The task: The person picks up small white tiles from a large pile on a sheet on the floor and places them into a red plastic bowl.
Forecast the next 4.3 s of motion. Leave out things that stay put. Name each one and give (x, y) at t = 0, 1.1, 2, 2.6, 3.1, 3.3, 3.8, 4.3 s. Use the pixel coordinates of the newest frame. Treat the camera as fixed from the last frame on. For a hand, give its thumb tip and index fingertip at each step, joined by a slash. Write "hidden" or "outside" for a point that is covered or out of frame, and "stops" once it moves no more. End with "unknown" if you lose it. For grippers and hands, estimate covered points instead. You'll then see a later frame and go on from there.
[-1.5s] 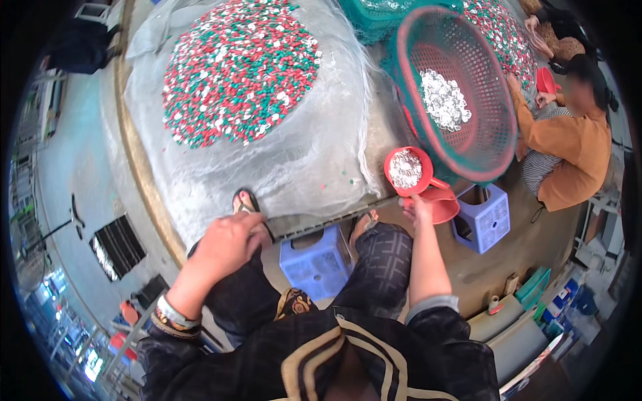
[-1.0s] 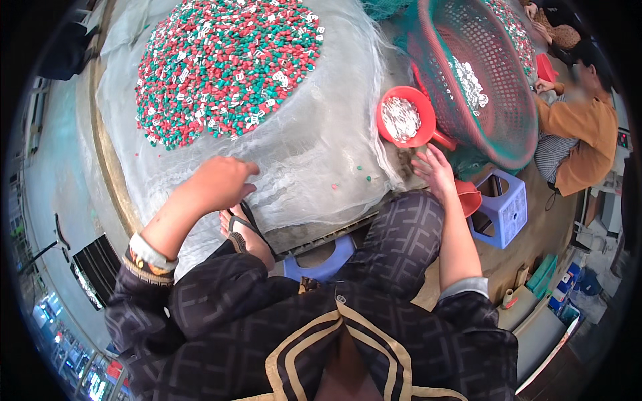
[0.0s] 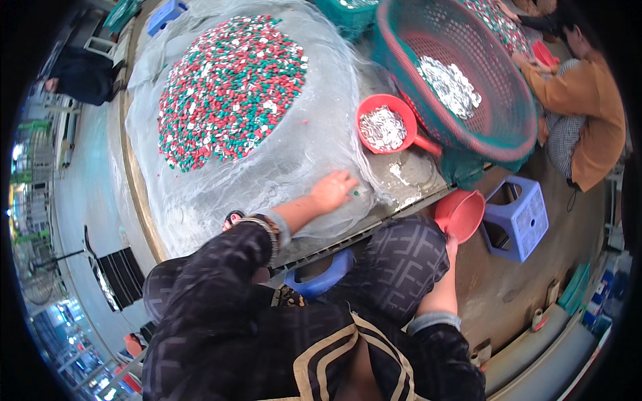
large red plastic scoop: (459, 215) (338, 131) (310, 169) (306, 171) (328, 161) (323, 158) stops
white mesh sheet: (246, 135) (231, 151) (237, 144) (234, 135) (249, 128) (244, 125) (241, 120) (244, 128)
left hand: (347, 196)/(352, 185) (201, 282)/(202, 282) (210, 267)/(205, 258) (211, 270)/(209, 269) (200, 267)/(203, 270) (202, 257)/(201, 262) (212, 254)/(211, 252) (213, 269)/(202, 265)
right hand: (445, 231)/(440, 228) (422, 158)/(426, 147) (376, 169)/(387, 162) (377, 166)/(388, 160) (392, 177)/(395, 182) (398, 172)/(402, 170) (434, 171)/(447, 176) (386, 156)/(430, 156)

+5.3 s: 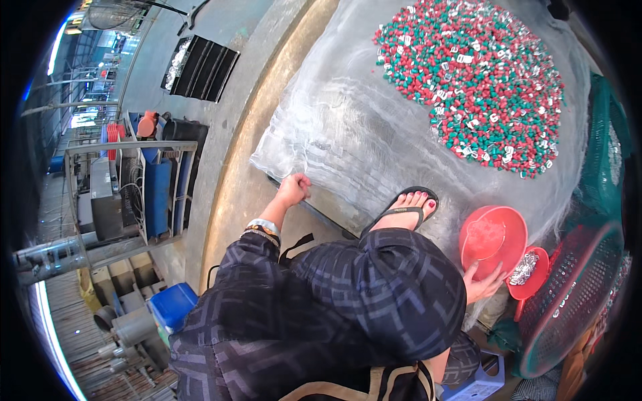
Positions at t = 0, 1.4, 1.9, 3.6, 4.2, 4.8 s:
small red scoop of white tiles: (528, 273) (528, 273) (528, 273) (527, 271) (534, 283) (501, 257)
large red plastic scoop: (493, 242) (488, 235) (578, 171) stops
white mesh sheet: (431, 120) (491, 132) stops
left hand: (308, 196)/(308, 187) (364, 195)/(366, 188) (376, 201)/(376, 195) (379, 209)/(378, 202) (472, 205)/(495, 197) (463, 184)/(468, 179)
right hand: (479, 262)/(503, 262) (481, 260)/(504, 268) (505, 300)/(505, 314) (504, 277)/(512, 275) (511, 285)/(510, 294) (473, 260)/(485, 258)

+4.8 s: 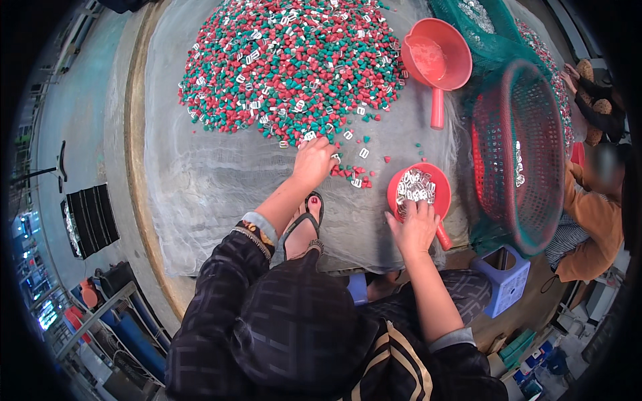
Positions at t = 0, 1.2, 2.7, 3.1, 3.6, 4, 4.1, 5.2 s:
a few small white tiles: hidden (380, 183) (362, 186) (358, 201) (358, 193) (361, 194) (364, 190) (485, 190)
small white tile: hidden hidden (348, 136) (348, 136) (351, 156) (367, 123) (374, 111) (436, 77)
left hand: (335, 161)/(336, 153) (362, 157)/(361, 149) (346, 169)/(344, 168) (348, 140)/(348, 132) (353, 151)/(347, 149) (415, 74)/(414, 81) (382, 78)/(395, 94) (300, 145)/(302, 133)
right hand: (394, 216)/(405, 205) (382, 171)/(375, 165) (353, 190)/(361, 188) (359, 201)/(356, 191) (370, 186)/(354, 184) (376, 185)/(357, 184) (383, 183)/(360, 180) (501, 173)/(496, 173)

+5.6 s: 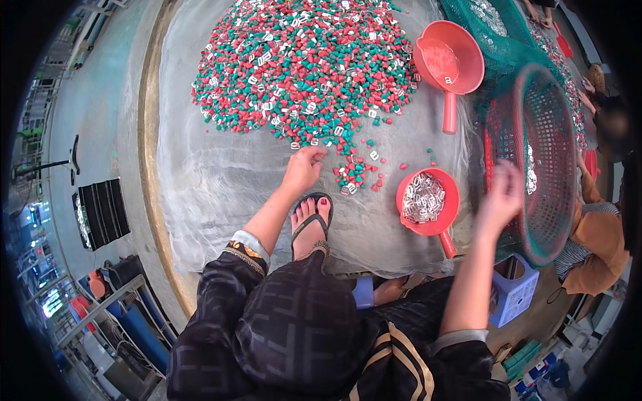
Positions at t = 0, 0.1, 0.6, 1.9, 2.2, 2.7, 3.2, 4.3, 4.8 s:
handful of small white tiles: hidden (348, 187) (356, 186) (365, 189) (370, 204) (380, 232) (439, 208) (482, 206) (545, 193)
left hand: (320, 167)/(328, 155) (326, 174)/(332, 163) (345, 171)/(344, 162) (363, 176)/(366, 170) (373, 157)/(373, 152) (430, 109)/(425, 97) (370, 177)/(370, 169) (351, 191)/(352, 187) (351, 192)/(352, 188)
right hand: (500, 171)/(501, 165) (422, 183)/(422, 177) (356, 189)/(361, 184) (380, 175)/(368, 183) (373, 186)/(367, 196) (380, 210)/(375, 224) (458, 198)/(432, 187) (508, 206)/(485, 183) (568, 187)/(556, 177)

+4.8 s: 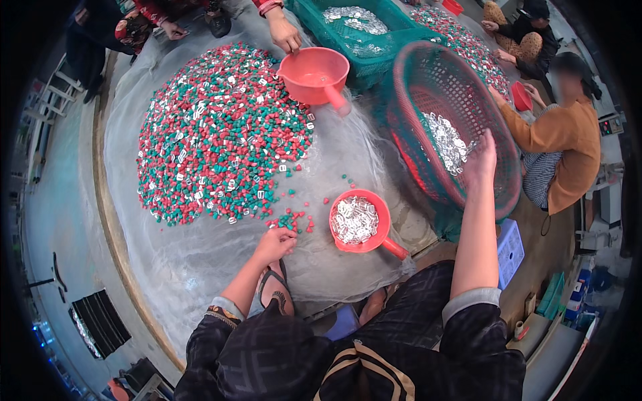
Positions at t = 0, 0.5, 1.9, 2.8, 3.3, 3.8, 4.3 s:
small red scoop of white tiles: (359, 221) (356, 218) (322, 94) (293, 58) stops
large red plastic scoop: (314, 75) (314, 75) (358, 183) stops
left hand: (293, 242)/(294, 238) (305, 136)/(302, 131) (315, 107)/(313, 107) (253, 218)/(248, 212) (234, 237)/(231, 232) (241, 227)/(233, 226) (245, 227)/(240, 221)
right hand: (486, 132)/(473, 131) (369, 243)/(376, 235) (374, 156)/(378, 147) (289, 236)/(294, 226) (289, 244)/(294, 235) (300, 242)/(304, 232) (303, 240)/(307, 236)

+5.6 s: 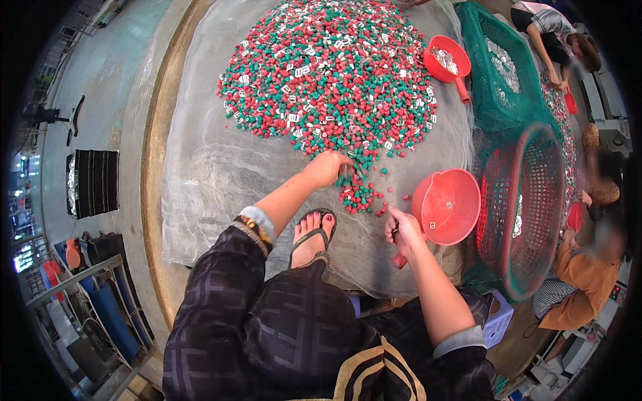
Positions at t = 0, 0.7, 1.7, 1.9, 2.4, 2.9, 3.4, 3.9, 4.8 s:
small bunch of white tiles: (395, 231) (405, 214) (472, 216) (480, 217) (491, 218) (508, 211) (479, 200) hidden hidden
small white tile: hidden hidden (360, 188) (377, 182) (440, 175) hidden hidden hidden hidden
left hand: (335, 159)/(347, 151) (335, 199)/(335, 192) (361, 188)/(370, 172) (378, 182)/(387, 169) (437, 177)/(439, 174) (458, 195)/(475, 189) (471, 207)/(483, 191) (479, 118)/(481, 110) (345, 166)/(344, 159)
right hand: (391, 206)/(390, 223) (426, 188)/(403, 200) (495, 200)/(481, 206) (505, 202)/(492, 206) (513, 208)/(503, 209) (532, 217)/(519, 198) (507, 193)/(477, 177) (497, 188)/(474, 177) (401, 188)/(394, 189)

